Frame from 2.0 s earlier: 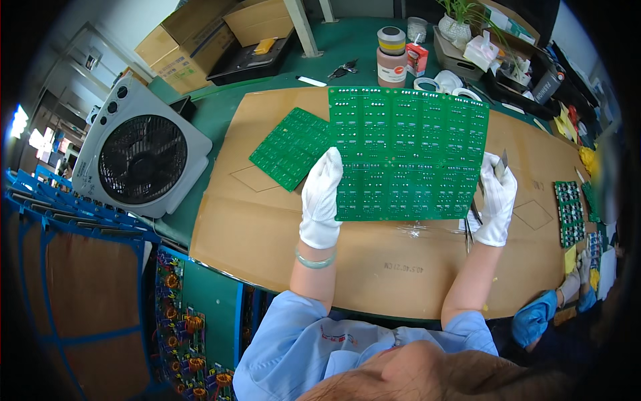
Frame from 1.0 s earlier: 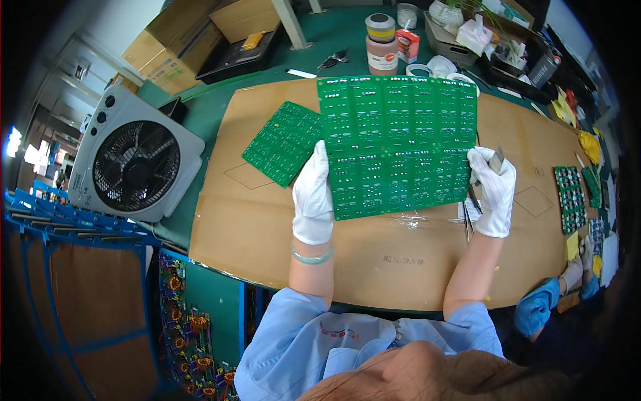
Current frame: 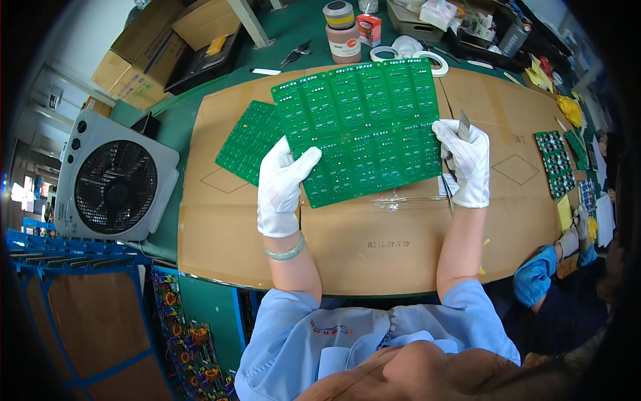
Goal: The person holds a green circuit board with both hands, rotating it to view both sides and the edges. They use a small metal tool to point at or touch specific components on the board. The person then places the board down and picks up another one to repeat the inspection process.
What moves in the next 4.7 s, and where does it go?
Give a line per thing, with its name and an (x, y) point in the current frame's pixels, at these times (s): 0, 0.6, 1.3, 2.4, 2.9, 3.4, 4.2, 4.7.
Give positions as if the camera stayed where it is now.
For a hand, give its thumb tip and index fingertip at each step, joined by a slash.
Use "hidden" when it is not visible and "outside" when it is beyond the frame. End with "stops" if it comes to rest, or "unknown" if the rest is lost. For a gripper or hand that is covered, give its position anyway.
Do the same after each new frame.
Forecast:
green circuit board: (361, 133) (359, 127) (386, 138) (391, 133) stops
small metal blade with white handle: (464, 129) (463, 131) (502, 137) (504, 139) (499, 139) (502, 149) (499, 145) (502, 144)
left hand: (317, 148)/(319, 128) (320, 151)/(312, 124) (347, 168)/(358, 155) (333, 149)/(285, 106) (331, 144)/(288, 103) (323, 144)/(285, 108) (327, 144)/(292, 104) (326, 142)/(291, 104)
right hand: (436, 126)/(436, 129) (436, 125)/(434, 126) (470, 128)/(467, 101) (477, 128)/(474, 97) (467, 128)/(471, 98) (475, 133)/(474, 104) (468, 128)/(471, 101) (480, 124)/(476, 99)

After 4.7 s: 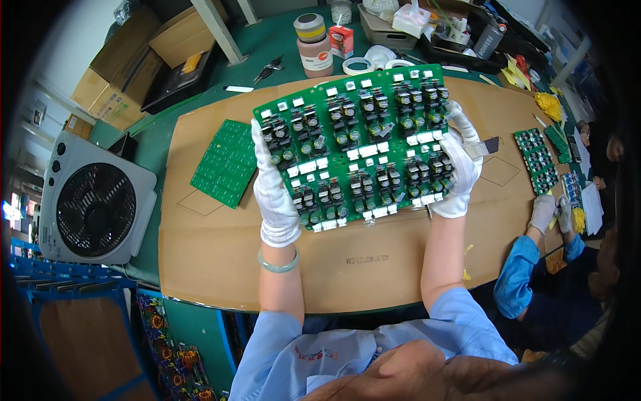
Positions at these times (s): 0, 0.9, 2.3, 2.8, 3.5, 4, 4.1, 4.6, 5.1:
green circuit board: (358, 148) (367, 152) (375, 152) (374, 151) (375, 151) (354, 161) stops
small metal blade with white handle: (480, 149) (478, 142) (482, 142) (479, 142) (471, 135) (459, 135) stops
left hand: (295, 162)/(258, 124) (325, 169)/(271, 123) (333, 173)/(273, 126) (332, 171)/(275, 126) (325, 170)/(281, 118) (283, 162)/(316, 136) (265, 161)/(302, 132) (242, 158)/(283, 126) (250, 154)/(290, 128)
right hand: (455, 131)/(450, 106) (449, 128)/(445, 104) (449, 132)/(450, 102) (448, 131)/(448, 102) (445, 128)/(444, 103) (435, 129)/(435, 101) (431, 130)/(432, 101) (430, 131)/(429, 102) (431, 129)/(426, 103)

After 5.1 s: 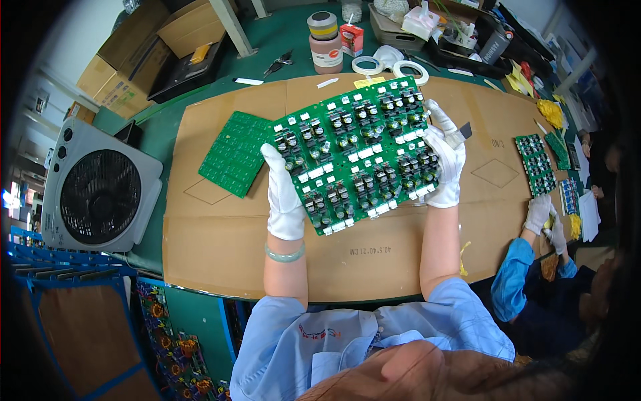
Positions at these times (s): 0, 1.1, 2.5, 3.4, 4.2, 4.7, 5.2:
green circuit board: (357, 154) (368, 161) (357, 157) (378, 181) (411, 182) (382, 137) (383, 137)
small metal blade with white handle: (457, 136) (465, 142) (476, 154) (466, 243) (480, 218) (455, 151) (450, 148)
left hand: (261, 145)/(299, 122) (282, 188)/(328, 136) (293, 176)/(285, 137) (318, 155)/(332, 145) (266, 139)/(306, 134) (223, 209)/(279, 162) (216, 237)/(275, 176)
right hand: (431, 129)/(428, 105) (437, 133)/(438, 108) (444, 151)/(444, 113) (445, 238)/(438, 219) (463, 220)/(455, 217) (438, 151)/(432, 146) (427, 156)/(427, 155)

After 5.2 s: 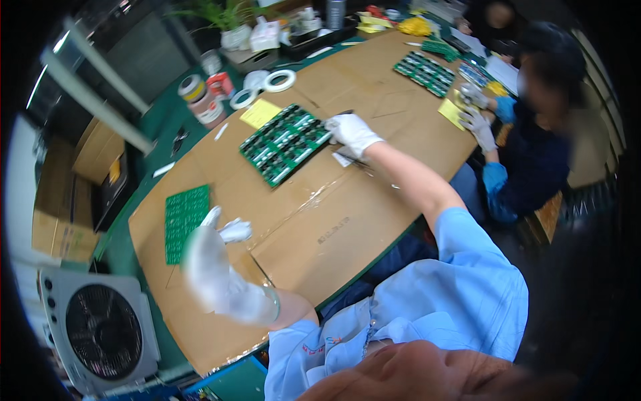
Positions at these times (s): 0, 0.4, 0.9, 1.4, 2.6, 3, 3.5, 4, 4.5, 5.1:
small metal blade with white handle: (344, 114) (348, 153) (353, 215) hidden (372, 196) stops
left hand: (194, 268)/(214, 210) (192, 270)/(205, 211) (255, 285)/(231, 223) (337, 322)/(304, 237) (410, 325)/(439, 290) (391, 282)/(410, 273) (353, 250)/(379, 217) (316, 218)/(332, 200) (339, 228)/(355, 212) (365, 297)/(367, 266)
right hand: (330, 132)/(331, 132) (328, 124)/(335, 131) (362, 218)/(354, 198) (374, 247)/(363, 194) (409, 311)/(393, 313) (376, 277)/(366, 271) (349, 242)/(345, 236) (321, 231)/(307, 230) (340, 239)/(322, 243) (370, 297)/(366, 301)

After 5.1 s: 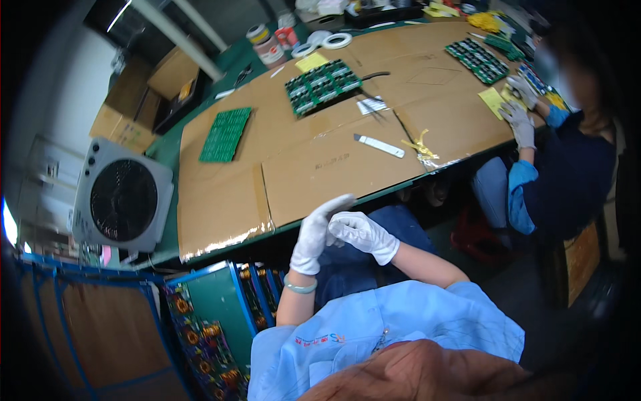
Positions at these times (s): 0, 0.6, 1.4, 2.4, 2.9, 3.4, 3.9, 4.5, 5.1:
green circuit board: (225, 134) (225, 134) (225, 134) (222, 133) (217, 133) (219, 132) (218, 133) (222, 141) (209, 142)
left hand: (321, 214)/(346, 199) (341, 204)/(358, 204) (224, 175)/(228, 171) (207, 157)/(217, 151) (202, 161)/(209, 150) (202, 160)/(210, 146) (201, 162)/(211, 148) (205, 157)/(214, 153) (200, 162)/(203, 155)
right hand: (333, 226)/(333, 235) (355, 216)/(354, 231) (389, 213)/(389, 195) (355, 203)/(355, 179) (356, 202)/(356, 178) (357, 202)/(355, 179) (355, 203)/(353, 178) (355, 205)/(356, 181) (354, 204)/(350, 182)

